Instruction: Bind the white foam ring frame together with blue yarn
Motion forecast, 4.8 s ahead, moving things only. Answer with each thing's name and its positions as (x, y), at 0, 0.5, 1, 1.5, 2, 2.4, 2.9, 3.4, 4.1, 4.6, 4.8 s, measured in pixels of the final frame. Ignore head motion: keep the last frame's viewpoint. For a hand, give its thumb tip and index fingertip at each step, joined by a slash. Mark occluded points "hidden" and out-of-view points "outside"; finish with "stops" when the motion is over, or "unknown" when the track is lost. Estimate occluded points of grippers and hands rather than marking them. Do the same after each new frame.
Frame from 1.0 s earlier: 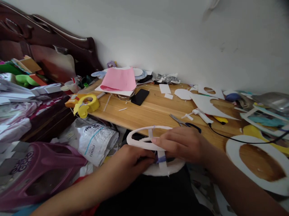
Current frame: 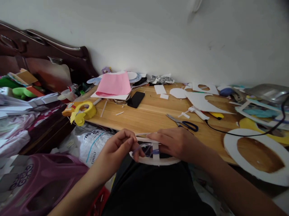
white foam ring frame: (154, 151) (151, 145) (155, 138) (156, 138) (151, 142) (154, 148) (156, 153) (160, 157) (162, 161) (165, 164) (165, 164)
blue yarn: (154, 152) (157, 145) (160, 140) (158, 138) (155, 143) (152, 146) (153, 154) (158, 156) (160, 160) (160, 163) (160, 163)
right hand: (155, 145)/(148, 137) (156, 145)/(142, 132) (158, 135)/(149, 120) (167, 134)/(161, 125) (173, 149)/(169, 153) (173, 148)/(167, 148) (177, 151)/(174, 154) (179, 164)/(178, 162) (162, 149)/(159, 142) (164, 143)/(163, 148) (162, 146)/(161, 149)

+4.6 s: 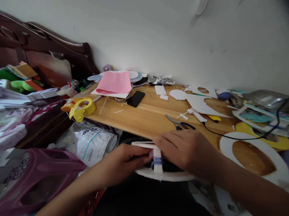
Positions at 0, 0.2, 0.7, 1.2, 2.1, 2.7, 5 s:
white foam ring frame: (162, 161) (161, 161) (160, 162) (160, 161) (156, 149) (164, 147) (129, 118)
blue yarn: (157, 161) (156, 160) (156, 161) (154, 160) (158, 150) (164, 147) (134, 106)
left hand: (153, 160)/(156, 169) (150, 159)/(154, 161) (147, 161)/(149, 164) (139, 146)/(136, 149) outside (156, 157)/(157, 149) (98, 115)/(103, 119)
right hand: (161, 141)/(160, 146) (160, 144)/(158, 147) (158, 146)/(157, 145) (158, 145)/(156, 145) (157, 144)/(145, 126) (176, 137)/(165, 133) (171, 184)/(156, 163)

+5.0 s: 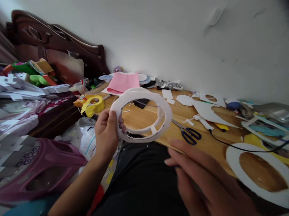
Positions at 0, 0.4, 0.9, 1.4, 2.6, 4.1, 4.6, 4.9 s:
white foam ring frame: (141, 116) (144, 121) (142, 117) (142, 116) (156, 135) (150, 125) (156, 122) (146, 127)
blue yarn: (147, 105) (150, 111) (151, 108) (136, 119) (150, 135) (151, 119) (154, 119) (142, 127)
left hand: (115, 110)/(117, 114) (122, 115)/(124, 117) (117, 118)/(120, 119) (120, 118)/(121, 117) (140, 125)/(140, 122) (124, 117)/(126, 116) (127, 119)/(128, 118) (135, 145)/(126, 136)
right hand: (180, 178)/(168, 157) (152, 134)/(149, 133) (160, 141)/(155, 130) (142, 152)/(137, 140) (195, 141)/(163, 152) (165, 148)/(159, 147) (154, 156)/(155, 157) (194, 179)/(200, 186)

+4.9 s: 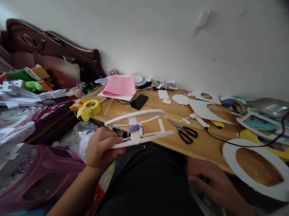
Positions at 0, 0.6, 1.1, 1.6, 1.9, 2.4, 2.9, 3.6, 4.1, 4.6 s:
white foam ring frame: (138, 128) (152, 148) (150, 152) (149, 149) (151, 146) (149, 143) (151, 141) (151, 145) (150, 146) (148, 152)
blue yarn: (135, 128) (157, 147) (157, 153) (158, 149) (160, 146) (155, 143) (156, 141) (159, 144) (158, 146) (153, 154)
left hand: (127, 147)/(119, 139) (145, 164)/(145, 154) (149, 169)/(151, 159) (150, 166)/(151, 156) (150, 163)/(152, 154) (149, 160)/(150, 153) (148, 155)/(148, 149) (151, 162)/(150, 154) (152, 163)/(152, 156) (155, 171)/(155, 161)
right hand: (188, 179)/(195, 184) (168, 150)/(165, 147) (164, 152)/(166, 156) (168, 145)/(170, 152) (169, 147)/(167, 149) (159, 142)/(164, 144) (164, 139)/(166, 142) (166, 142)/(168, 146) (165, 150)/(161, 149) (161, 152)/(162, 155)

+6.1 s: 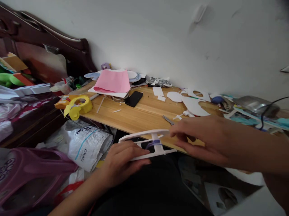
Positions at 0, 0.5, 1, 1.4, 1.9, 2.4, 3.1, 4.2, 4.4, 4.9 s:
white foam ring frame: (147, 145) (146, 146) (147, 147) (147, 145) (144, 141) (146, 144) (148, 145) (147, 150) (145, 151) (143, 159)
blue yarn: (156, 142) (156, 143) (156, 145) (156, 143) (152, 141) (152, 144) (152, 143) (152, 148) (151, 150) (147, 160)
left hand: (149, 162)/(151, 156) (149, 164)/(153, 152) (149, 164)/(153, 151) (147, 160)/(151, 149) (144, 158)/(153, 151) (146, 154)/(155, 151) (136, 147)/(144, 149) (132, 164)/(162, 156) (150, 185)/(158, 160) (134, 184)/(135, 190)
right hand: (179, 144)/(173, 142) (163, 145)/(161, 145) (164, 142)/(168, 147) (167, 140)/(166, 141) (162, 142)/(163, 148) (159, 147)/(156, 148) (163, 149)/(156, 149) (163, 153)/(159, 157) (160, 152)/(159, 159) (163, 162)/(158, 169)

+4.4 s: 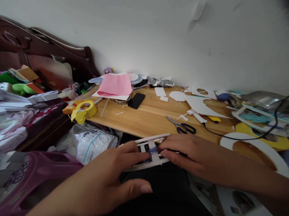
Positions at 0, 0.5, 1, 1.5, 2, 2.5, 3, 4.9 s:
white foam ring frame: (147, 152) (145, 160) (144, 153) (144, 151) (147, 159) (147, 159) (144, 145) (148, 153)
blue yarn: (153, 151) (150, 161) (145, 154) (146, 151) (149, 159) (148, 160) (144, 145) hidden
left hand: (152, 186)/(160, 161) (138, 185)/(138, 191) (134, 175)/(134, 179) (140, 168)/(140, 168) (139, 176)/(143, 167) (145, 182)/(146, 176) (142, 160)/(142, 159) (153, 169)/(154, 169)
right hand: (162, 153)/(161, 160) (165, 163)/(161, 170) (163, 165)/(149, 165) (161, 159)/(154, 165) (168, 172)/(159, 173) (168, 179)/(153, 170) (151, 166)/(149, 154) unknown

